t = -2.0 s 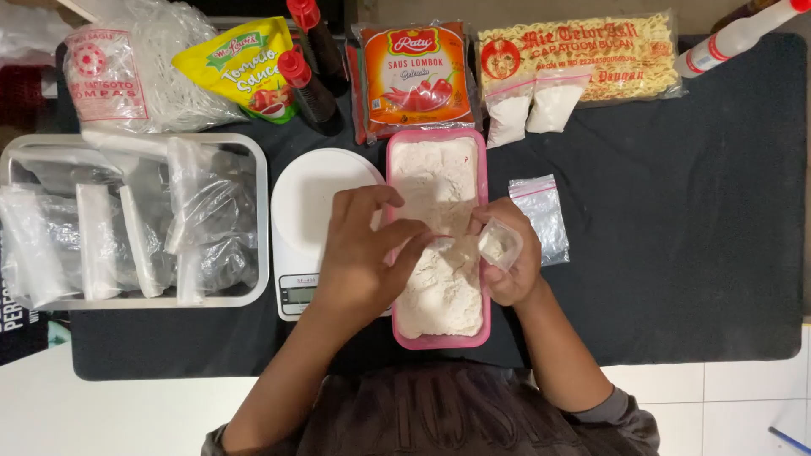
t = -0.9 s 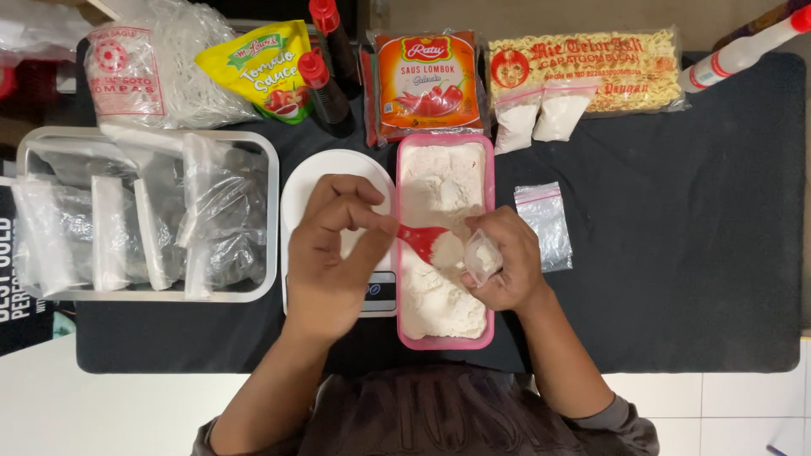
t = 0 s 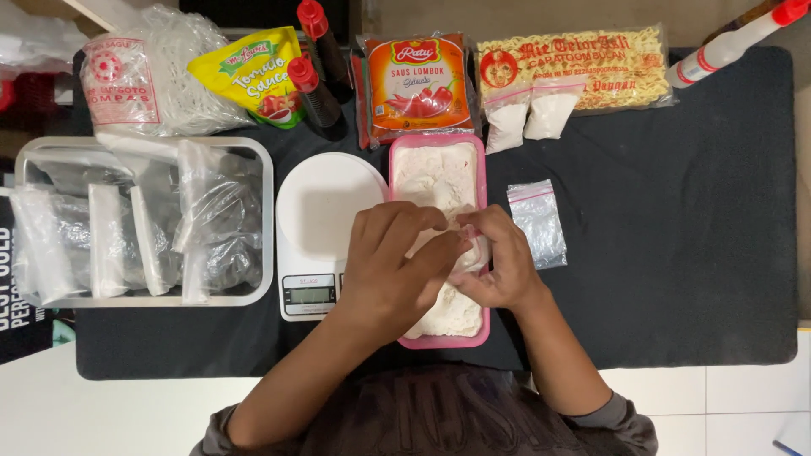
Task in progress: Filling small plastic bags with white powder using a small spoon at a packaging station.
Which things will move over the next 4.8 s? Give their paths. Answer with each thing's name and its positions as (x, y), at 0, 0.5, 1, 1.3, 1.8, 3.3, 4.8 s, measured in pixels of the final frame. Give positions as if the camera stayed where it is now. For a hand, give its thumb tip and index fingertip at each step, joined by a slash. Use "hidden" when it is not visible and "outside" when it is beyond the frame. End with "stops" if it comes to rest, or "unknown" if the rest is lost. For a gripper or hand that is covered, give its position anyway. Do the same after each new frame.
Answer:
small red plastic spoon: (465, 234) (468, 240) (468, 249) (435, 242) (457, 254) (416, 233) (422, 238)
left hand: (455, 234)/(458, 246) (457, 244)/(464, 257) (448, 252)/(450, 262) (414, 229)/(413, 237) (445, 250)/(443, 252) (384, 220)/(391, 230) (397, 219)/(397, 234)
right hand: (450, 280)/(461, 220) (456, 283)/(463, 223) (471, 286)/(465, 234) (469, 283)/(465, 227) (458, 284)/(462, 224) (466, 278)/(469, 209) (445, 279)/(464, 216)

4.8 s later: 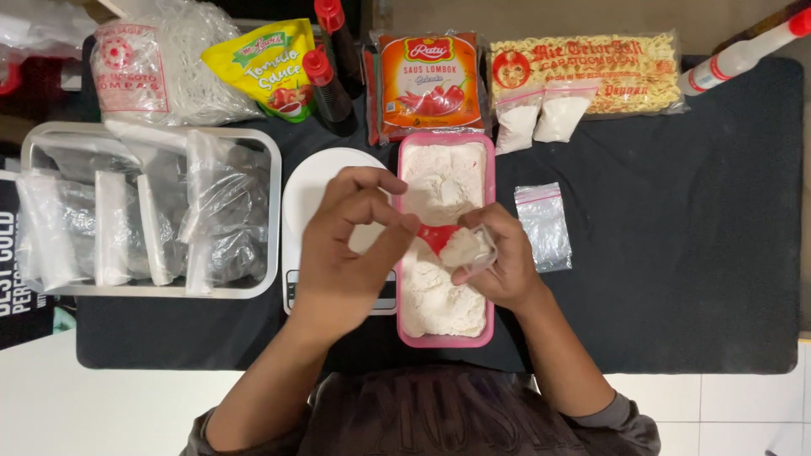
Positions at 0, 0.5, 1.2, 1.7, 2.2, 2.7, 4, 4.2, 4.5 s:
small red plastic spoon: (433, 236) (487, 238) (458, 254) (439, 186) (453, 206) (451, 244) (445, 296) (448, 246) (461, 296)
small clear zip bag of powder: (475, 253) (491, 251) (498, 254) (539, 239) (537, 242) (536, 242) (522, 247) stops
left hand: (410, 216)/(408, 231) (468, 237)/(481, 243) (430, 256)/(434, 249) (432, 191)/(422, 197) (438, 221)/(442, 219) (435, 239)/(433, 240) (444, 275)/(433, 282) (435, 245)/(430, 253) (460, 275)/(448, 284)
right hand: (452, 279)/(473, 216) (463, 270)/(465, 238) (489, 276)/(481, 225) (528, 258)/(544, 197) (526, 261)/(538, 204) (533, 261)/(530, 204) (513, 266)/(510, 213) stops

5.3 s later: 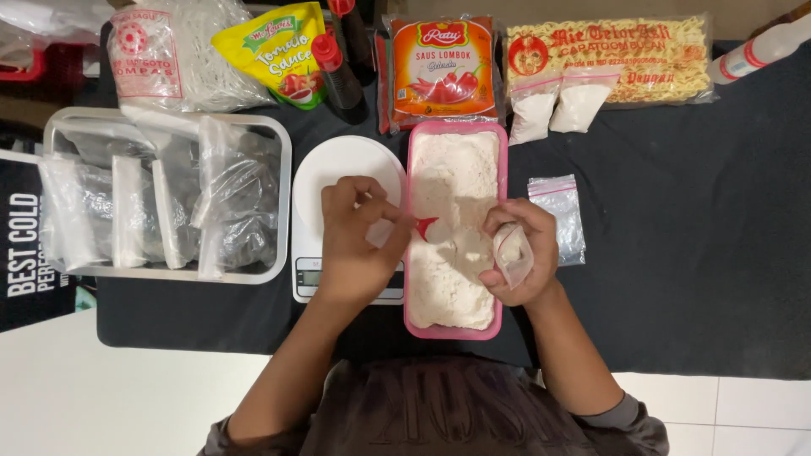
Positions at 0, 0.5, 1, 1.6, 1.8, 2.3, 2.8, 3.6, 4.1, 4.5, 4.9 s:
small red plastic spoon: (422, 224) (417, 223) (423, 219) (430, 215) (410, 205) (486, 240) (507, 246) (505, 264) (422, 214) (442, 220) (436, 218)
left hand: (406, 219)/(400, 230) (403, 215)/(396, 229) (407, 214)/(404, 225) (411, 207)/(408, 218) (385, 195)/(385, 208) (467, 235)/(472, 236) (486, 265)/(498, 258) (479, 277)/(489, 265) (397, 204)/(397, 209) (432, 212)/(430, 213) (424, 209)/(422, 215)
right hand: (475, 278)/(506, 207) (487, 297)/(509, 232) (502, 273)/(493, 216) (499, 284)/(490, 219) (496, 286)/(491, 219) (481, 278)/(491, 213) (496, 270)/(496, 221) (493, 285)/(493, 228) (499, 291)/(500, 224) (503, 288)/(502, 223) (498, 284)/(496, 224)

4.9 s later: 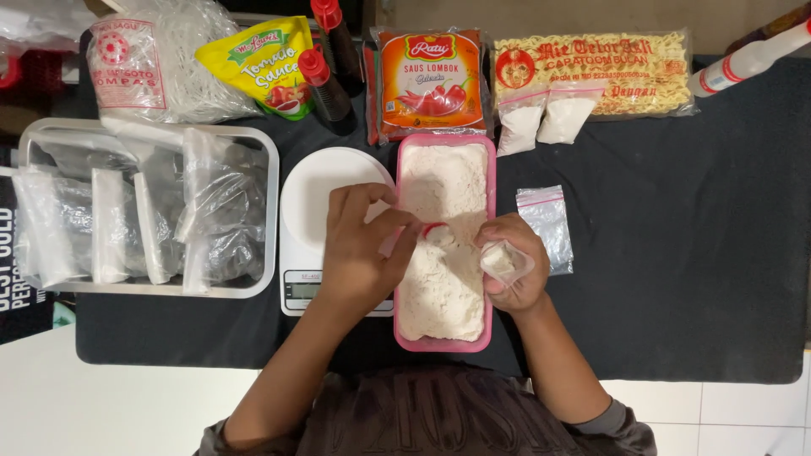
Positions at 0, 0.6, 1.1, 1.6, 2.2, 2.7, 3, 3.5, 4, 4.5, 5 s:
small red plastic spoon: (427, 229) (426, 228) (409, 218) (416, 222) (411, 223) (412, 225) (409, 222) (411, 226) (417, 229) stops
small clear zip bag of powder: (504, 261) (496, 255) (495, 254) (494, 251) stops
left hand: (415, 220)/(412, 226) (414, 219)/(412, 224) (394, 213)/(394, 217) (404, 218)/(403, 222) (396, 217)/(397, 221) (396, 218)/(398, 222) (392, 214)/(393, 218) (395, 215)/(396, 219) (406, 217)/(404, 221) stops
right hand: (489, 295)/(487, 233) (480, 283)/(476, 236) (481, 277)/(475, 235) (480, 273)/(475, 231) (480, 271)/(475, 225) (479, 272)/(475, 226) (479, 269)/(474, 226) (480, 269)/(475, 225) (479, 265)/(476, 224) stops

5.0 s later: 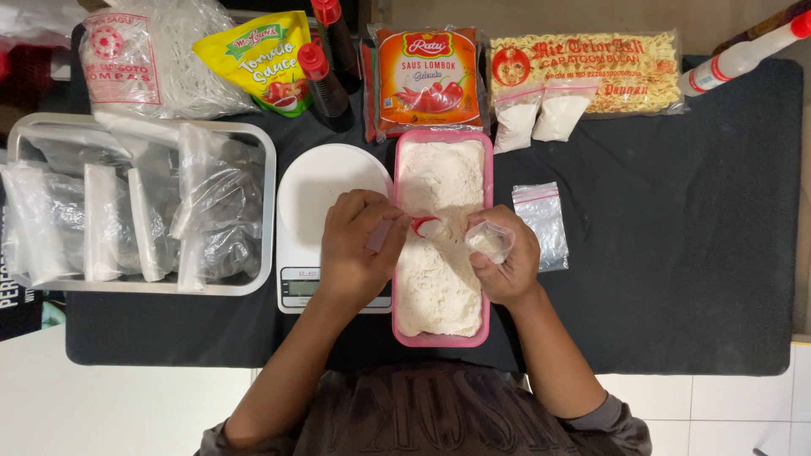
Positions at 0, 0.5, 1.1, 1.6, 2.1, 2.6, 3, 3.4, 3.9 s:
small red plastic spoon: (417, 224) (418, 224) (417, 226) (417, 227) (424, 234) (435, 242) (490, 252) (491, 263) (489, 265)
small clear zip bag of powder: (488, 241) (489, 238) (487, 238) (488, 238) (494, 243) (484, 251) (493, 256) (496, 268) (496, 272)
left hand: (403, 214)/(403, 218) (404, 213)/(402, 219) (403, 215)/(404, 221) (404, 218)/(405, 222) (413, 223)/(409, 232) (410, 229)/(415, 236) (477, 253)/(496, 248) (465, 271)/(497, 273) (473, 278)/(482, 277)
right hand: (476, 254)/(473, 219) (475, 252)/(475, 215) (475, 250)/(475, 214) (474, 249)/(474, 214) (480, 259)/(476, 219) (459, 267)/(473, 224) (473, 283)/(473, 227) (474, 291)/(473, 240) (477, 283)/(483, 243)

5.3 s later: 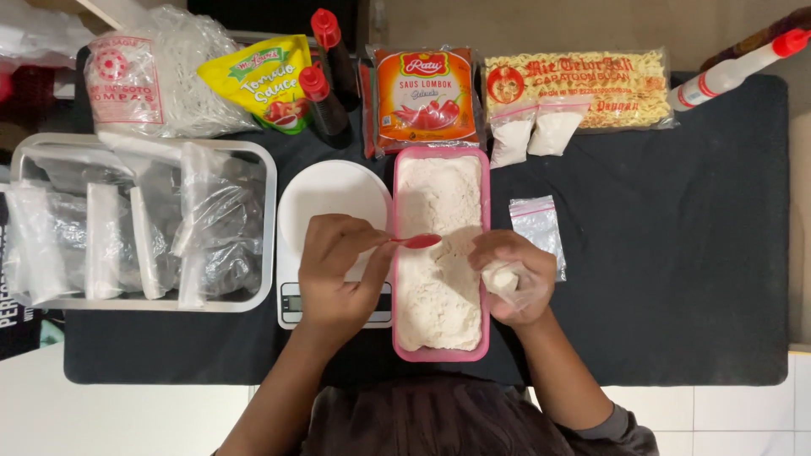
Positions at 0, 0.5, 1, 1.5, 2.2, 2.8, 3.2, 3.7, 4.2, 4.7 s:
small red plastic spoon: (409, 241) (417, 207) (422, 213) (418, 225) (408, 223) (460, 258) (481, 251) (500, 258) (497, 263) (497, 285)
small clear zip bag of powder: (509, 285) (502, 250) (502, 262) (496, 262) (498, 267) (487, 265) (482, 262) (495, 265) (496, 274) (494, 276)
left hand: (392, 238)/(388, 240) (412, 203)/(402, 207) (412, 212)/(404, 219) (398, 225)/(399, 233) (383, 219)/(388, 226) (435, 247)/(435, 259) (483, 258)/(470, 271) (491, 266)/(502, 270) (478, 291)/(491, 276) (474, 309)/(489, 299)
right hand: (498, 322)/(495, 256) (487, 266)/(501, 221) (500, 289)/(498, 230) (497, 292)/(483, 229) (495, 298)/(482, 233) (474, 292)/(476, 228) (472, 283)/(472, 231) (481, 290)/(478, 238) (481, 288)/(479, 243) (484, 291)/(481, 248)

